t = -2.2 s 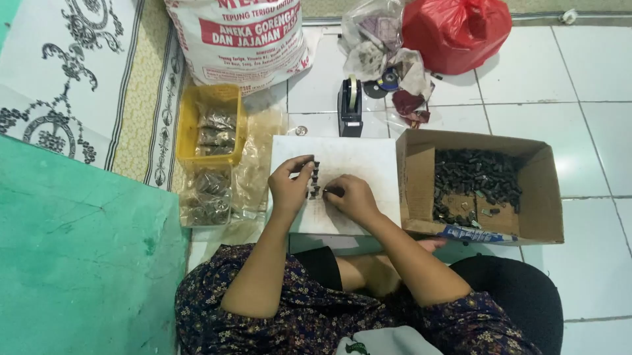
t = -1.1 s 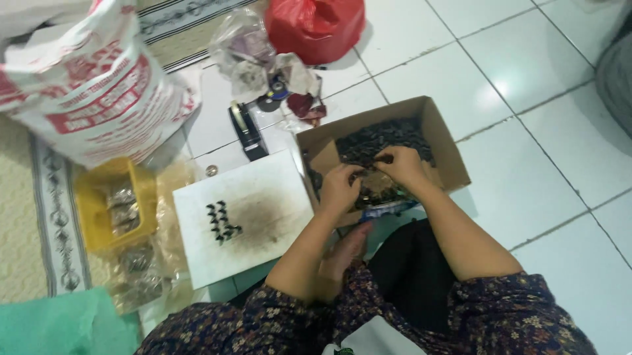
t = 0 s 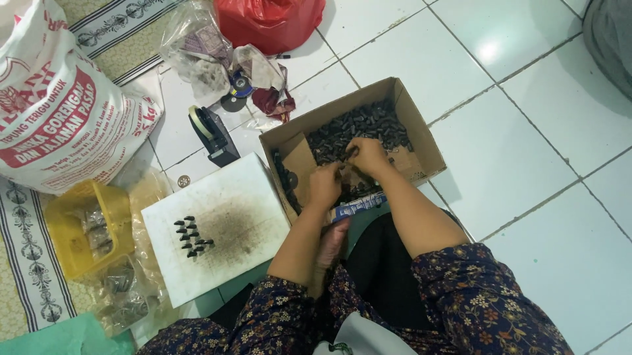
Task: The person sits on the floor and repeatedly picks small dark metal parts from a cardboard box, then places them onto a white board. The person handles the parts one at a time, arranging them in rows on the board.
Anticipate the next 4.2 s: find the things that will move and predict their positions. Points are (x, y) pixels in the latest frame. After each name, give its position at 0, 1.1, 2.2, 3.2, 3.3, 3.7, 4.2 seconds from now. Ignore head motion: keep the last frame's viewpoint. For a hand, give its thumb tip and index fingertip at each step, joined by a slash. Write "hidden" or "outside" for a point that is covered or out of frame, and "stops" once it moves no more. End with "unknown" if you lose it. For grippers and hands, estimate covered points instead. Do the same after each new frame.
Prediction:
small dark metal part: (346, 162) (303, 185) (286, 233) (275, 235) (265, 241) (248, 251) (186, 247)
left hand: (335, 176)/(340, 169) (309, 191)/(296, 174) (290, 232)/(279, 218) (280, 233)/(275, 225) (269, 237)/(265, 230) (256, 249)/(250, 241) (194, 244)/(192, 234)
right hand: (350, 160)/(349, 151) (310, 180)/(310, 171) (295, 233)/(293, 223) (277, 227)/(281, 225) (269, 234)/(273, 230) (254, 244)/(258, 241) (204, 243)/(201, 231)

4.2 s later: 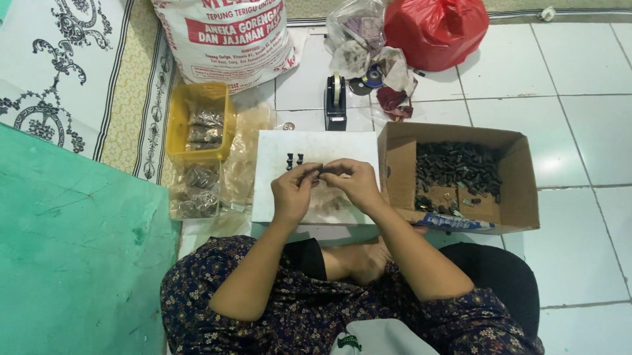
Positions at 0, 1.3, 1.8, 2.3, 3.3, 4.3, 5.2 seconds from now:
small dark metal part: (321, 171) (311, 169) (309, 172) stops
small dark metal part: hidden hidden hidden hidden (426, 182) (406, 169) (366, 188)
left hand: (315, 173)/(319, 165) (304, 167)/(310, 162) (324, 163)/(328, 156) (426, 183)/(431, 175) (429, 191)/(423, 187) (406, 173)/(408, 166) (364, 192)/(363, 186)
right hand: (323, 177)/(323, 167) (313, 175)/(314, 168) (324, 171)/(325, 166) (456, 173)/(456, 167) (425, 178)/(428, 176) (426, 167)/(430, 160) (370, 186)/(368, 179)

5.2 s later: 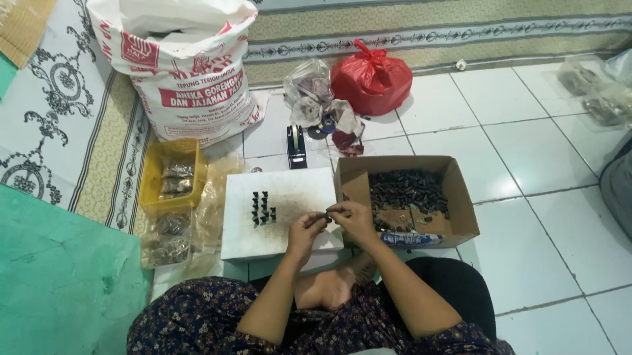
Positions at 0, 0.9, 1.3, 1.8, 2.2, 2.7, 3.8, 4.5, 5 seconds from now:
small dark metal part: (328, 216) (333, 224) (333, 224) (333, 225) (318, 209) (282, 200) hidden (276, 204) (276, 204)
left hand: (327, 220)/(326, 215) (332, 225)/(331, 221) (332, 225)/(332, 221) (331, 226)/(331, 222) (317, 208)/(318, 207) (270, 195)/(271, 186) (289, 198)/(293, 190) (379, 222)/(381, 220) (382, 224)/(383, 217)
right hand: (331, 213)/(329, 208) (336, 227)/(335, 218) (333, 226)/(333, 220) (334, 230)/(334, 224) (320, 213)/(322, 206) (283, 201)/(282, 195) (317, 199)/(314, 193) (397, 214)/(394, 210) (389, 223)/(389, 217)

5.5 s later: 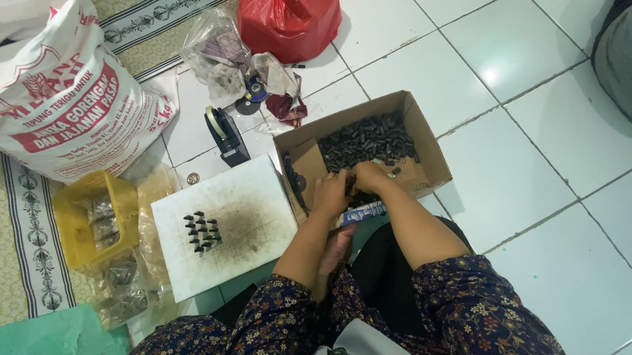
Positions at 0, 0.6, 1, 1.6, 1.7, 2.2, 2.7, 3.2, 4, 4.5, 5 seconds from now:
small dark metal part: hidden (348, 177) (346, 175) (343, 166) (343, 171) (301, 210) (288, 222) (290, 220) (297, 226) (294, 224) (284, 221)
left hand: (347, 194)/(347, 179) (350, 184)/(349, 171) (344, 179)/(345, 174) (349, 169)/(343, 164) (348, 173)/(344, 166) (306, 217)/(303, 203) (290, 227)/(288, 217) (291, 226)/(290, 218) (295, 229)/(294, 223) (293, 228)/(290, 219) (283, 226)/(281, 217)
right hand: (354, 191)/(354, 183) (350, 177)/(352, 172) (347, 177)/(349, 171) (349, 163)/(347, 165) (361, 150)/(361, 149) (327, 174)/(333, 164) (293, 212)/(291, 204) (293, 219)/(290, 212) (297, 233)/(297, 225) (293, 232)/(295, 223) (283, 224)/(286, 216)

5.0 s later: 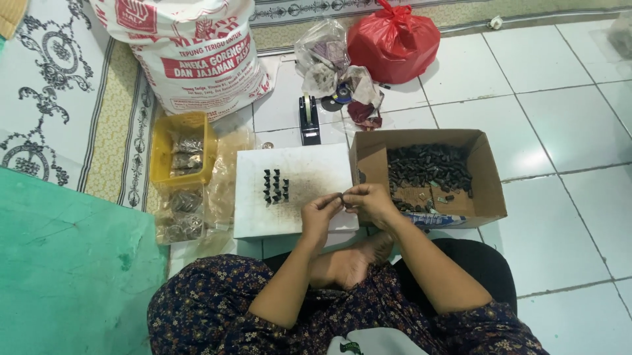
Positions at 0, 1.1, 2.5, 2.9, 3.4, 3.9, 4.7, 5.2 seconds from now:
small dark metal part: (342, 198) (286, 174) (289, 178) stops
small dark metal part: hidden hidden hidden hidden (406, 179) (402, 167) (398, 173) (353, 199)
left hand: (342, 200)/(340, 194) (271, 173)/(270, 161) (393, 193)/(393, 195) (396, 188)/(399, 188) (404, 183)/(406, 176) (404, 167)/(401, 162) (404, 173)/(400, 167) (360, 201)/(357, 195)
right hand: (342, 199)/(344, 195) (292, 175)/(290, 170) (420, 194)/(414, 189) (405, 195)/(404, 189) (411, 178)/(412, 177) (409, 188)/(409, 185) (405, 189)/(402, 186) (409, 173)/(409, 173)

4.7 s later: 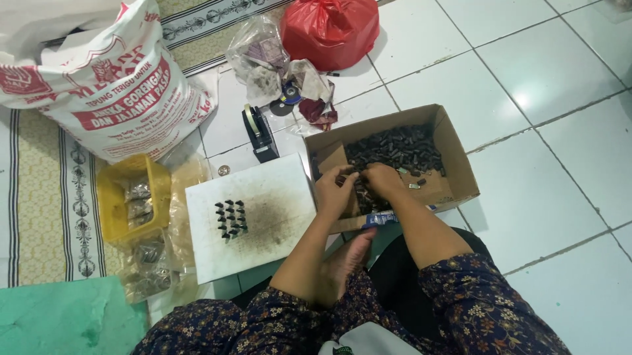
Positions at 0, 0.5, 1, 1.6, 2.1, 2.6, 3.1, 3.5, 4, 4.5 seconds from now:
small dark metal part: (350, 174) (305, 214) (305, 217) (306, 217) (309, 219) (313, 220) stops
left hand: (355, 172)/(351, 165) (312, 215)/(309, 209) (308, 219)/(307, 213) (307, 219)/(306, 215) (308, 221)/(306, 217) stops
right hand: (368, 182)/(365, 179) (367, 166)/(368, 164) (315, 204)/(315, 198) (309, 214)/(311, 210) (311, 217)/(311, 216) (317, 217)/(315, 214) (315, 214)/(315, 213) (314, 220)/(314, 216) stops

